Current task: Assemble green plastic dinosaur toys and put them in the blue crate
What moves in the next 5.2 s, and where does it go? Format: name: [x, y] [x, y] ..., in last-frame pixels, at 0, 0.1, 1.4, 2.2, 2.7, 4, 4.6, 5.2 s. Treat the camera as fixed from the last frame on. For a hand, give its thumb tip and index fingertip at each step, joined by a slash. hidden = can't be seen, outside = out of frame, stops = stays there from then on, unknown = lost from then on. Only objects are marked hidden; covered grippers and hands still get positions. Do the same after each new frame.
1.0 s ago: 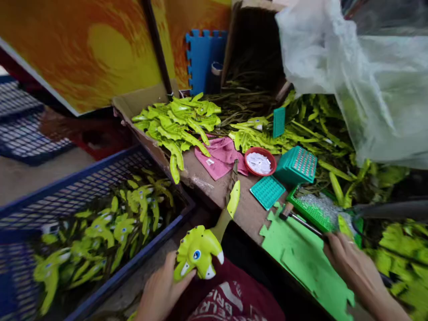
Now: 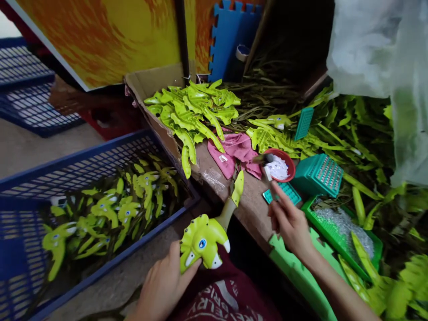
green dinosaur toy sword: [205, 239] [208, 234] [206, 228] [214, 215] [221, 212] [238, 250] [244, 219] [214, 216]
small hammer with black handle: [278, 196] [297, 183] [320, 257] [299, 243] stops
left hand: [193, 258]/[184, 252] [195, 253]/[186, 246] [194, 246]/[188, 240] [205, 228]/[202, 212] [213, 228]/[211, 212] [223, 280]/[221, 281] [232, 230]/[234, 251] [202, 232]/[195, 267]
right hand: [273, 204]/[272, 183] [287, 204]/[295, 180] [313, 270]/[319, 254] [279, 158]/[277, 162] [285, 160]/[282, 162] outside/[242, 300] [271, 277]/[266, 277] [225, 277]/[221, 279]

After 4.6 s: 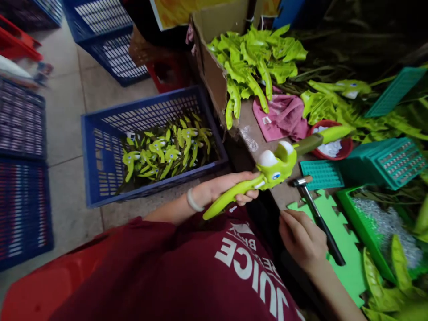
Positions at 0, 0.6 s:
green dinosaur toy sword: [276, 167] [251, 152]
left hand: [260, 174]/[258, 187] [239, 160]/[227, 183]
right hand: [283, 221]/[280, 216] [240, 211]/[237, 211]

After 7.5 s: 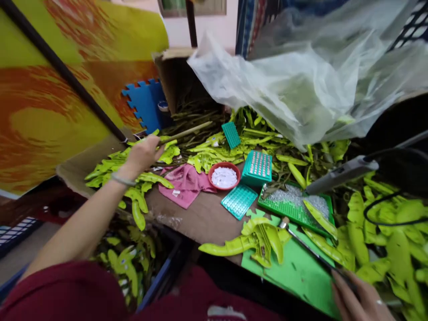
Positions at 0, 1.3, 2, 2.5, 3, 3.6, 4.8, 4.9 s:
green dinosaur shell, hollow half: [257, 238] [259, 234] [265, 235] [263, 236] [265, 232] [258, 234] [264, 237] [265, 237]
olive plastic blade: [175, 136] [215, 237] [206, 225] [213, 230] [217, 226] [212, 224] stops
left hand: [171, 148]/[166, 141] [227, 253]/[228, 226] [249, 259]/[256, 231] [259, 250]/[262, 249] [269, 243]/[271, 239] [259, 241]/[259, 239] [250, 254]/[256, 252] [250, 254]/[255, 252]
right hand: [341, 288]/[319, 273] [267, 241]/[251, 228] [262, 261]/[252, 258] [266, 258]/[261, 247] [274, 245]/[272, 243] [262, 244]/[261, 244] [260, 250]/[259, 253] [260, 250]/[259, 254]

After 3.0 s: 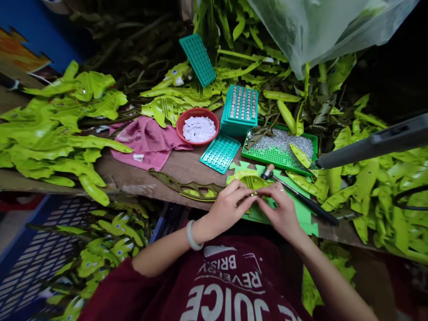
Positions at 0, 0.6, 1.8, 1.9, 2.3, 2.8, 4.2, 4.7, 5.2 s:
left hand: [254, 197]/[256, 193] [243, 197]/[243, 195] [234, 208]/[240, 206] [234, 208]/[239, 207] [232, 209]/[239, 206] [231, 210]/[240, 206] [237, 216]/[246, 207] stops
right hand: [258, 197]/[257, 196] [246, 199]/[245, 199] [244, 203]/[244, 205] [244, 203]/[243, 205] [244, 203]/[243, 206] [244, 202]/[244, 205] [254, 214]/[248, 212] [251, 213]/[247, 214] [249, 208]/[247, 212]

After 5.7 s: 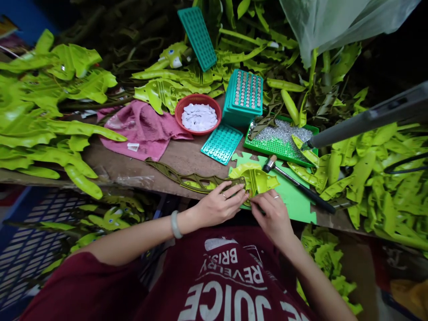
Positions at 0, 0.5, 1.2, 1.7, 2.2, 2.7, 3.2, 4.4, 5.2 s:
olive plastic blade: [194, 181] [193, 183] [195, 183] [199, 183] [203, 184] [203, 184] [203, 184] [196, 182] [197, 183]
green dinosaur shell with eye and horns: hidden hidden hidden hidden [239, 50] [216, 165] [219, 102] [267, 132] [267, 132]
right hand: [253, 202]/[249, 205] [253, 200]/[251, 207] [260, 119]/[259, 125] [227, 40]/[233, 32] outside [201, 100]/[211, 104] [221, 116]/[218, 86] [252, 205]/[250, 210] [254, 202]/[250, 204]

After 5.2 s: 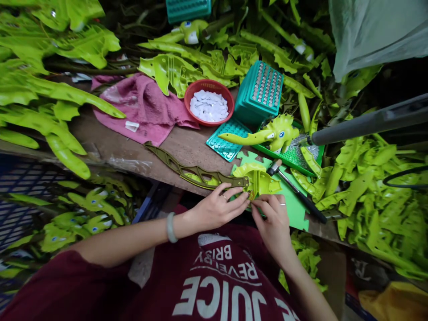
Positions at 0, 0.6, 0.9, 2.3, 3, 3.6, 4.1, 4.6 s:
green dinosaur shell, hollow half: [255, 182] [255, 181] [253, 183] [255, 187] [251, 193] hidden hidden hidden
olive plastic blade: [197, 175] [195, 174] [196, 174] [194, 170] [179, 168] hidden hidden [182, 164]
green dinosaur shell with eye and horns: [278, 134] [278, 134] [278, 134] [261, 180] [252, 182] [252, 182] [252, 182] [257, 182]
grey electric screwdriver: [371, 123] [371, 123] [371, 123] hidden hidden [425, 104] [380, 140] [371, 136]
left hand: [236, 208]/[248, 203] [239, 206]/[249, 201] [238, 208]/[249, 201] [171, 175]/[188, 165] [204, 189]/[218, 179] [280, 167]/[274, 148] [287, 170]/[288, 155] [239, 186]/[249, 176]
right hand: [255, 204]/[251, 205] [253, 202]/[251, 203] [268, 186]/[268, 186] [219, 189]/[212, 177] [291, 204]/[281, 220] [356, 114]/[364, 108] [329, 137]/[342, 134] [329, 134]/[340, 132]

